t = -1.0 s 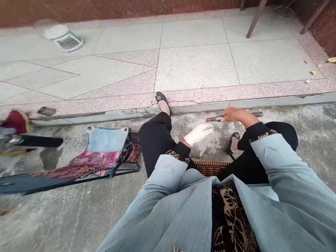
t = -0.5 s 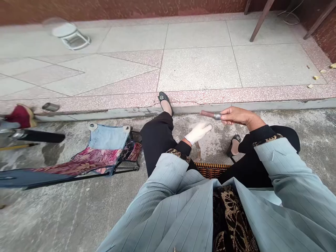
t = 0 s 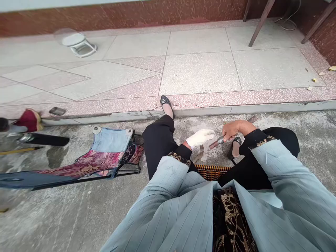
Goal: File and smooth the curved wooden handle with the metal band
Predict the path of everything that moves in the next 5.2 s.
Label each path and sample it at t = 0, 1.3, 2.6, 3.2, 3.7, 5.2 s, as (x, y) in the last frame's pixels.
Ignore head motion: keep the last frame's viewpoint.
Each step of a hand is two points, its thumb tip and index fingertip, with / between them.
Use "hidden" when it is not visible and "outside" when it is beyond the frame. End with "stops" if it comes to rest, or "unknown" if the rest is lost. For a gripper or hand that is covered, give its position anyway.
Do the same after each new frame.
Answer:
long brown file with metal band: (231, 134) (230, 121) (223, 120) (234, 131) (226, 119) (224, 129)
curved wooden handle: (201, 151) hidden hidden hidden hidden (206, 144)
right hand: (223, 141)/(228, 140) (218, 124)/(221, 125) (216, 121)/(221, 123) (223, 139)/(227, 139) (220, 120)/(223, 122) (220, 133)/(222, 134)

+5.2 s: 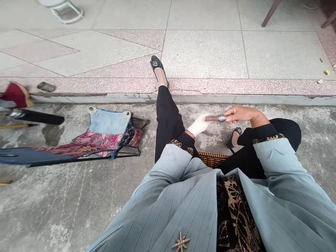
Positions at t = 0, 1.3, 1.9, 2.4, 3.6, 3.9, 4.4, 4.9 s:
long brown file with metal band: (229, 118) (236, 116) (229, 114) (237, 118) (232, 122) (233, 108) (240, 119) (230, 111)
curved wooden handle: (208, 132) hidden hidden hidden (207, 134) (214, 135) (214, 134) (214, 132)
right hand: (225, 122)/(225, 123) (225, 119)/(227, 120) (222, 115)/(224, 117) (224, 122)/(229, 124) (227, 128)/(229, 128) (225, 104)/(227, 108) (226, 123)/(232, 124) (222, 108)/(223, 112)

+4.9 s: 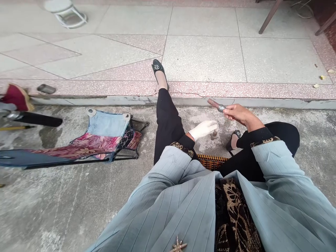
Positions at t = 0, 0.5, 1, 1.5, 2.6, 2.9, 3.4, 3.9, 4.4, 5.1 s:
long brown file with metal band: (228, 113) (235, 127) (232, 114) hidden (231, 122) (230, 114) (236, 129) (232, 112) (236, 128) (236, 119)
curved wooden handle: (213, 134) (207, 137) (215, 140) (202, 145) hidden hidden hidden hidden hidden hidden
right hand: (221, 111)/(222, 114) (227, 136)/(232, 135) (224, 115)/(228, 118) unknown

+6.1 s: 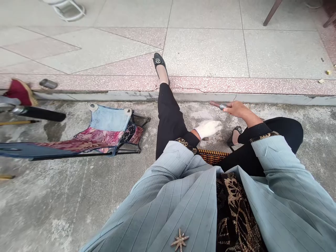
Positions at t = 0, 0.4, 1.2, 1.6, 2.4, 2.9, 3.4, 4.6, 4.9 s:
long brown file with metal band: (232, 110) (231, 126) (238, 123) (230, 113) (235, 124) (233, 110) (236, 122) (231, 111) (233, 110)
left hand: (221, 126)/(218, 128) (217, 120)/(215, 121) (217, 122)/(215, 122) (218, 120)/(216, 123) (216, 120)/(214, 121) (219, 123)/(217, 124) (216, 122)/(215, 122) (217, 121)/(217, 123) (220, 125)/(217, 127)
right hand: (222, 110)/(227, 113) (224, 133)/(229, 131) (226, 131)/(232, 129) (223, 117)/(227, 119) (225, 134)/(231, 131) (225, 109)/(229, 112) (225, 132)/(230, 130) (224, 114)/(225, 117) (222, 109)/(226, 112)

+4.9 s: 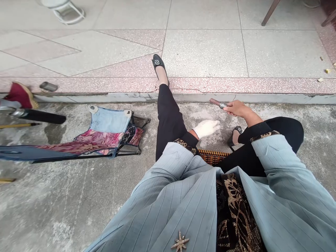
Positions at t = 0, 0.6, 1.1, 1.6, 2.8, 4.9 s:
long brown file with metal band: (232, 110) (228, 119) (236, 113) (228, 115) (230, 115) (231, 109)
left hand: (219, 126)/(217, 127) (217, 121)/(217, 125) (219, 126)/(217, 127) (216, 120)/(214, 121) (217, 120)/(215, 123) unknown
right hand: (222, 109)/(226, 112) (223, 125)/(225, 125) (225, 114)/(229, 115) (224, 122)/(223, 122) (224, 120)/(225, 121) (222, 108)/(228, 112)

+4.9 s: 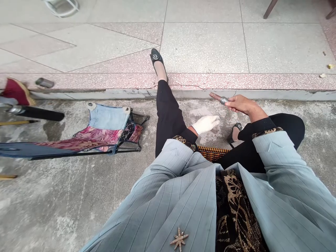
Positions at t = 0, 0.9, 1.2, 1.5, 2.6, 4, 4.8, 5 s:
long brown file with metal band: (231, 106) (229, 110) (236, 113) (227, 118) hidden (226, 108) (225, 110) (224, 111)
curved wooden handle: hidden (210, 135) hidden hidden hidden (205, 131) stops
right hand: (222, 105)/(228, 108) (222, 110)/(227, 114) (224, 114)/(228, 114) (222, 125)/(224, 124) unknown

